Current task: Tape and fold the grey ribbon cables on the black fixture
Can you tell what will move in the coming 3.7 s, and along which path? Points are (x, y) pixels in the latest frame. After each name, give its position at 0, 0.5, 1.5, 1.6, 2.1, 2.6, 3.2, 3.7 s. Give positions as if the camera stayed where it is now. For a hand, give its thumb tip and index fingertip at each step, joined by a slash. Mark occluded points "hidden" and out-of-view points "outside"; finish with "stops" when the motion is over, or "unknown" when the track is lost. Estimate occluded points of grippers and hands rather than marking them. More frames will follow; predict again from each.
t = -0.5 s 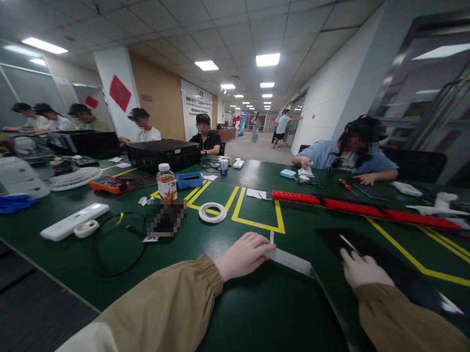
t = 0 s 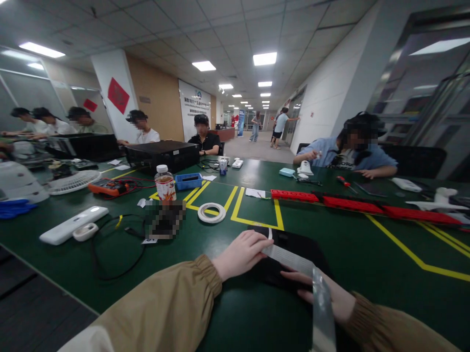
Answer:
grey ribbon cable: (307, 267) (301, 266) (279, 266) (279, 266) (280, 268) (281, 269) (294, 273) (298, 275)
left hand: (266, 254)/(275, 242) (266, 263)/(271, 251) (268, 266)/(269, 259) (268, 265)/(268, 259) (267, 270)/(267, 263) (268, 277)/(270, 268) (278, 293)/(275, 245) (277, 284)/(275, 262)
right hand: (298, 286)/(285, 273) (308, 259)/(298, 259) (272, 250)/(263, 244) (273, 250)/(263, 242) (274, 250)/(265, 241) (276, 250)/(266, 243) (286, 286)/(280, 249) (286, 283)/(285, 249)

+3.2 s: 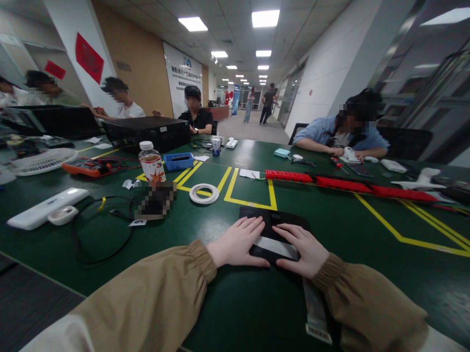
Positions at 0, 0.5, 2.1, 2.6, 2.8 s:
grey ribbon cable: (289, 251) (293, 253) (440, 285) stops
flat black fixture plate: (276, 238) (283, 236) (454, 256) stops
left hand: (270, 268)/(268, 224) (269, 260)/(267, 240) (261, 254)/(271, 252) (263, 255)/(272, 250) (264, 259)/(277, 252)
right hand: (277, 261)/(272, 228) (277, 258)/(278, 227) (356, 231)/(360, 228) (284, 275)/(272, 251) (282, 280)/(271, 256)

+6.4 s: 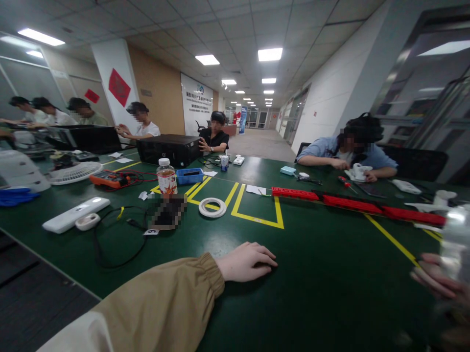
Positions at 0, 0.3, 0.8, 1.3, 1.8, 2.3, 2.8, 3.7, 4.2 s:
grey ribbon cable: hidden (328, 241) (296, 258) (295, 245) (307, 242) (306, 243) (309, 243) (305, 245) (305, 257)
left hand: (272, 271)/(280, 267) (275, 266)/(276, 258) (255, 224)/(253, 243) (242, 214)/(236, 237) (248, 218)/(242, 235) (248, 220)/(242, 230) (240, 211)/(247, 226) (252, 222)/(247, 235) (257, 238)/(262, 234)

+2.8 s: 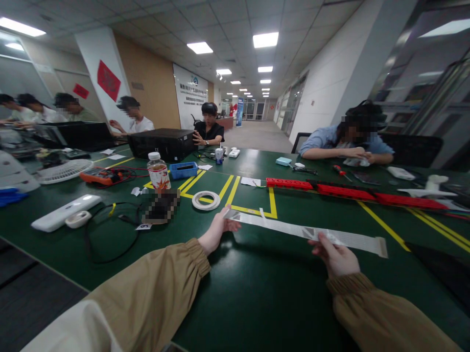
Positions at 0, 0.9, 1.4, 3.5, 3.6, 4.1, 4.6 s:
grey ribbon cable: (295, 230) (293, 231) (294, 244) (299, 262) (299, 261) (303, 264) (303, 263)
flat black fixture plate: (444, 274) (444, 274) (444, 274) (386, 252) (360, 245) (294, 246) (294, 245)
left hand: (231, 202)/(239, 217) (243, 212)/(238, 226) (248, 228)/(253, 224) (258, 254)/(269, 240) (258, 253)/(269, 239) (258, 249)/(270, 237) (265, 246)/(276, 236)
right hand: (314, 232)/(314, 237) (313, 246)/(301, 235) (302, 246)/(298, 237) (346, 242)/(341, 236) (334, 242)/(328, 233) (304, 255)/(285, 250) (283, 233)/(278, 227)

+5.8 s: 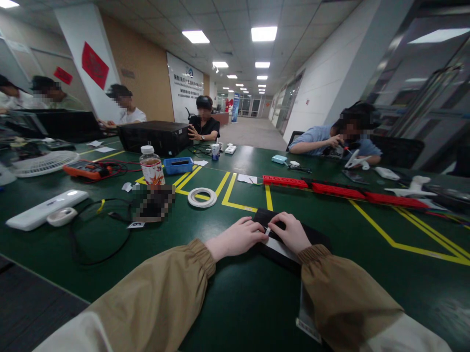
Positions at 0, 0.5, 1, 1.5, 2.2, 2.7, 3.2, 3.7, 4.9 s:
grey ribbon cable: (289, 253) (287, 253) (283, 253) (283, 249) (290, 254) (339, 236) (366, 238) (405, 242) (405, 242)
flat black fixture plate: (291, 242) (291, 242) (291, 242) (291, 242) (294, 243) (351, 238) (372, 243) (404, 249) (404, 249)
left hand: (259, 240)/(268, 240) (265, 253)/(270, 242) (266, 255)/(269, 247) (265, 254)/(271, 249) (263, 253)/(269, 253) (259, 252)/(267, 252) (259, 251)/(266, 251) (257, 247)/(265, 243) (253, 245)/(261, 247)
right hand: (270, 223)/(272, 227) (282, 229)/(272, 230) (273, 233)/(269, 224) (271, 245)/(270, 226) (278, 262)/(277, 231) (329, 233)/(340, 228) unknown

